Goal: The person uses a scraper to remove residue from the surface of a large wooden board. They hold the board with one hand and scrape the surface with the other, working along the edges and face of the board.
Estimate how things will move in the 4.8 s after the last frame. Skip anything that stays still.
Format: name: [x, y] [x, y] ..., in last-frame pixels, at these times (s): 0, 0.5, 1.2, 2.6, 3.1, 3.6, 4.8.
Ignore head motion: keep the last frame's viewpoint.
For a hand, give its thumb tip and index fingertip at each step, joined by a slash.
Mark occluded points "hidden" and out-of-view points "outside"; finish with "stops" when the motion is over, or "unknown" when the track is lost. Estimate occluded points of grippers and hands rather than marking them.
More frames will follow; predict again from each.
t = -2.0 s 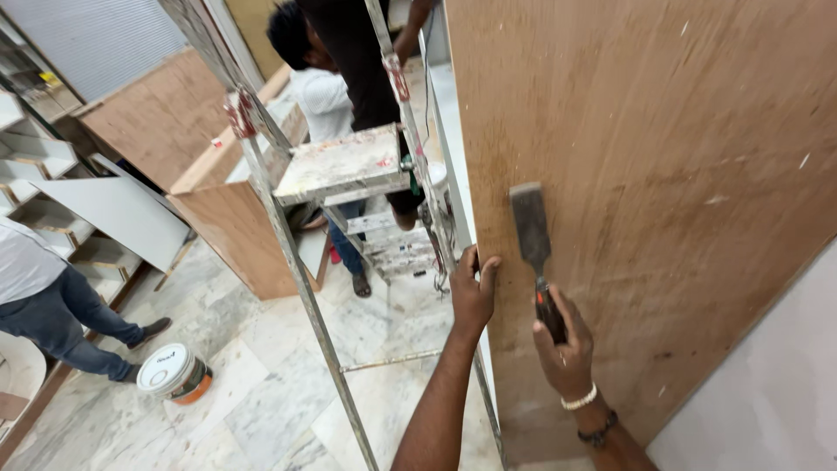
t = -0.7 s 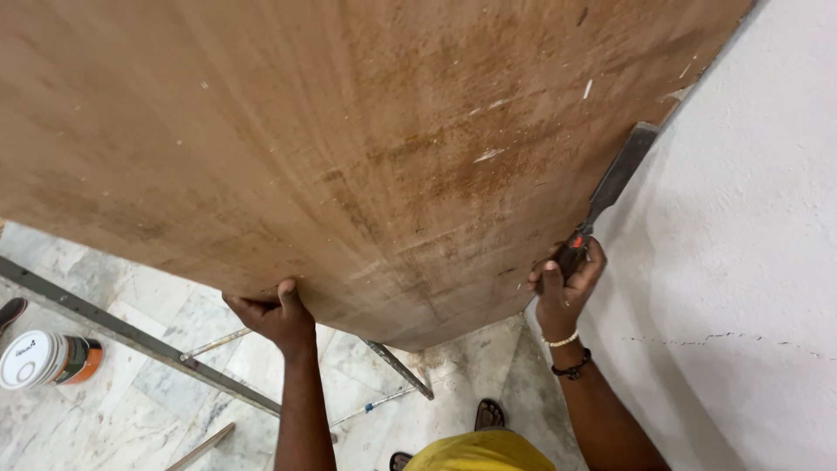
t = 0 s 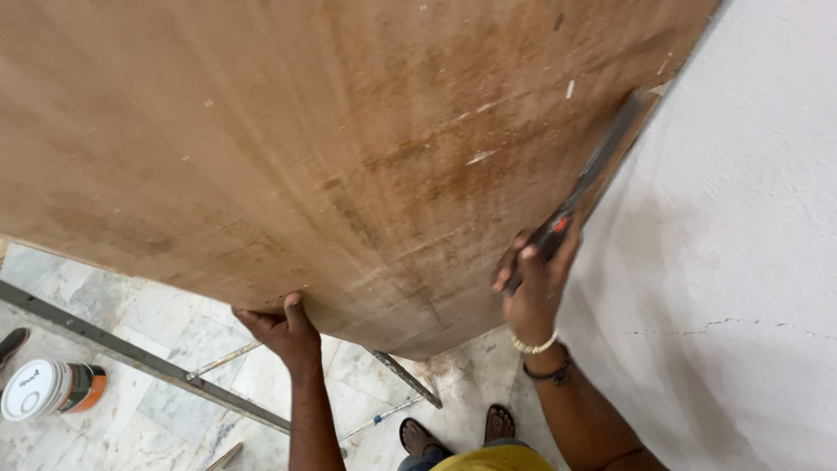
wide steel chisel with dark handle: [577, 194] [476, 263] [367, 342] [378, 349] [375, 348] [366, 335] [287, 288]
left hand: [294, 289]/[243, 285] [334, 273]/[320, 262] [331, 353]/[336, 344] [303, 299]/[316, 283] [301, 303]/[316, 284] [306, 305]/[320, 286] [268, 355]/[305, 320]
right hand: [529, 245]/[573, 202] [435, 332]/[473, 282] [363, 390]/[369, 368] [362, 384]/[371, 369] [359, 382]/[368, 370] [349, 370]/[358, 353] [263, 329]/[279, 308]

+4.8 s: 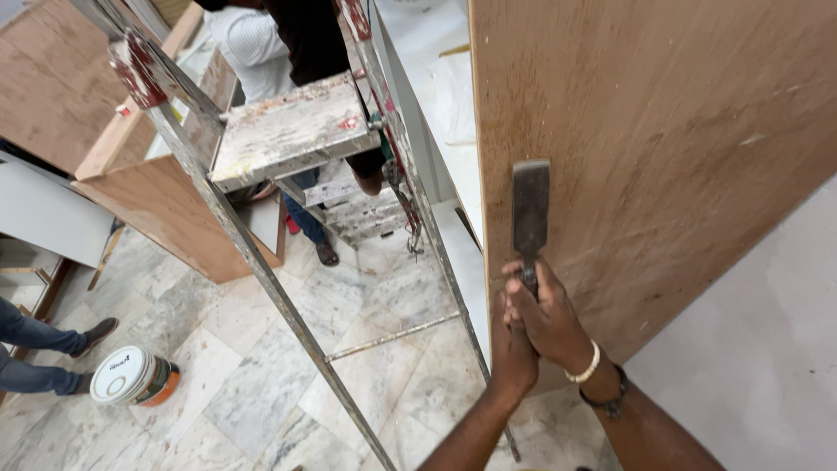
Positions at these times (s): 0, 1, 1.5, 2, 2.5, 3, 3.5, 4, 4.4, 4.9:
wide steel chisel with dark handle: [530, 250] [542, 234] [549, 234] [551, 243] [553, 231] [551, 229] [614, 227] [633, 236] [621, 248] [615, 239]
left hand: [512, 304]/[526, 286] [527, 294]/[554, 292] [536, 300]/[552, 280] [538, 302]/[558, 295] [536, 293]/[548, 286] [533, 286]/[551, 284] [553, 315]/[530, 274] outside/[650, 424] outside/[586, 470] [516, 216]/[448, 172]
right hand: [510, 281]/[506, 272] [525, 269]/[519, 263] [530, 271]/[525, 266] [531, 273]/[529, 269] [528, 265]/[526, 261] [526, 258]/[523, 255] [573, 257]/[567, 255] [597, 258]/[594, 258] [590, 265]/[586, 268] [583, 264]/[579, 263]

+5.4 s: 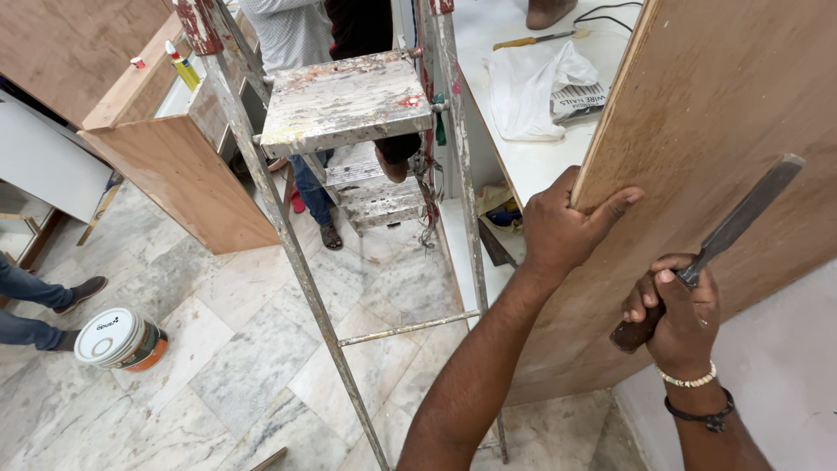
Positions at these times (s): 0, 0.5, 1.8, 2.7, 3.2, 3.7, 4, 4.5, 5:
wide steel chisel with dark handle: [708, 253] [666, 255] [608, 288] [594, 289] [598, 299] [618, 300] [610, 297] [595, 302] [597, 300]
left hand: [640, 197]/[600, 184] [610, 206]/[585, 195] [576, 237]/[572, 228] [558, 274]/[520, 239] [557, 284]/[521, 252] [551, 284]/[522, 254] [551, 290]/[525, 264] [551, 295]/[537, 286] [555, 295]/[537, 297]
right hand: [665, 272]/[659, 269] [636, 279]/[629, 274] [594, 306]/[578, 306] [582, 310]/[563, 311] [585, 314]/[575, 326] [602, 317]/[587, 322] [597, 315]/[579, 316] [584, 317]/[569, 319] [585, 316]/[569, 318]

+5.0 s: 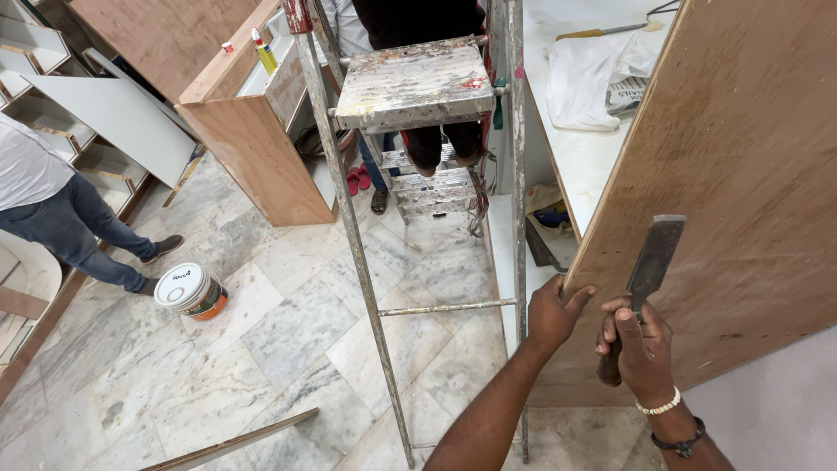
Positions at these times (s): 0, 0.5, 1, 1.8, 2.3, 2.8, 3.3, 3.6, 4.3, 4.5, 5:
wide steel chisel with dark handle: [640, 296] [643, 299] [648, 306] [647, 312] [647, 314] [648, 308] [633, 292] [653, 299] [645, 301] [644, 298] [645, 285]
left hand: [596, 290]/[576, 292] [594, 293]/[577, 292] [588, 292]/[574, 284] [587, 292]/[576, 287] [586, 293]/[573, 288] [588, 291]/[575, 286] [594, 264]/[584, 261] [613, 345]/[599, 314] [627, 356]/[629, 353] [627, 352]/[630, 345] [625, 342]/[628, 337]
right hand: [625, 310]/[608, 313] [630, 313]/[613, 313] [635, 320]/[617, 321] [631, 327]/[616, 329] [632, 330]/[616, 330] [634, 327]/[617, 327] [620, 307]/[603, 309] [632, 312]/[617, 311] [654, 306]/[622, 326] [652, 300]/[621, 321] [654, 293]/[622, 311]

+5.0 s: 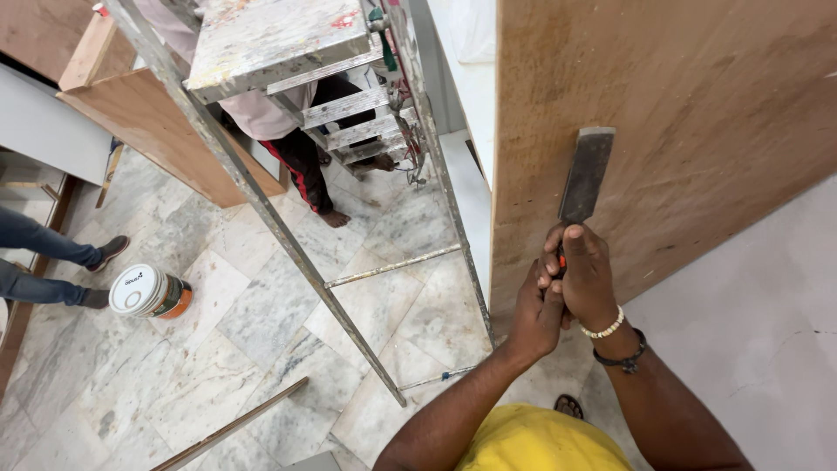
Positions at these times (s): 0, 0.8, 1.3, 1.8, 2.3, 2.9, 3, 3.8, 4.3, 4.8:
wide steel chisel with dark handle: [573, 220] [573, 211] [578, 209] [579, 205] [574, 207] [594, 214] [589, 246] [555, 188] [559, 187] [580, 171]
left hand: [558, 282]/[564, 274] [559, 274]/[565, 264] [565, 270]/[567, 262] [563, 269]/[567, 258] [564, 263]/[570, 241] [573, 285]/[570, 265] [579, 282]/[578, 278] [544, 252]/[552, 238] [549, 252]/[556, 229] [562, 240]/[572, 229]
right hand: [578, 229]/[552, 252] [579, 219]/[551, 243] [586, 217]/[557, 239] [588, 218]/[556, 237] [579, 214]/[551, 235] [598, 227]/[579, 249] [591, 231]/[578, 251] [557, 199]/[529, 214] [558, 196]/[534, 212] [579, 185]/[558, 204]

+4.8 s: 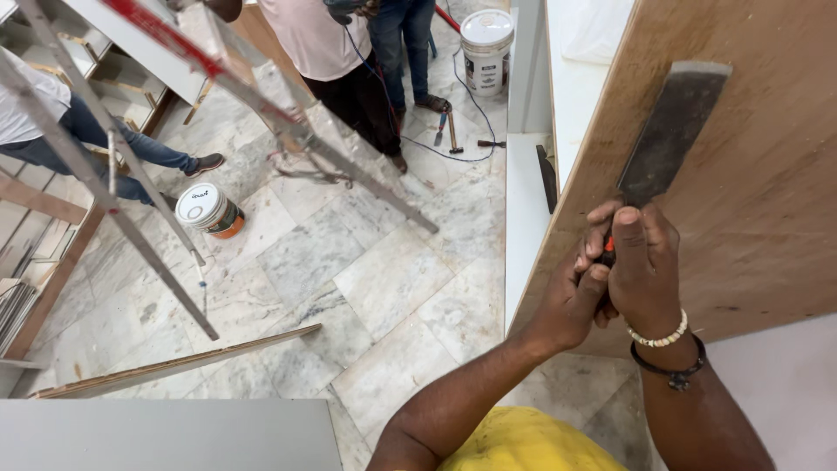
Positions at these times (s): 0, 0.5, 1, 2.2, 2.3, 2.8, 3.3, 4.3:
wide steel chisel with dark handle: [636, 199] [634, 192] [634, 195] [630, 181] [630, 182] [654, 168] [644, 176] [703, 103]
left hand: [599, 267]/[613, 259] [597, 266]/[613, 266] [603, 267]/[620, 268] [607, 251]/[625, 254] [605, 248]/[624, 256] [621, 243]/[641, 250] [617, 253]/[636, 270] [647, 195]/[666, 218]
right hand: [630, 212]/[603, 228] [633, 210]/[596, 222] [632, 207]/[601, 225] [641, 200]/[602, 216] [642, 198]/[604, 212] [665, 187]/[621, 203] [654, 193]/[611, 212] [720, 109]/[647, 144]

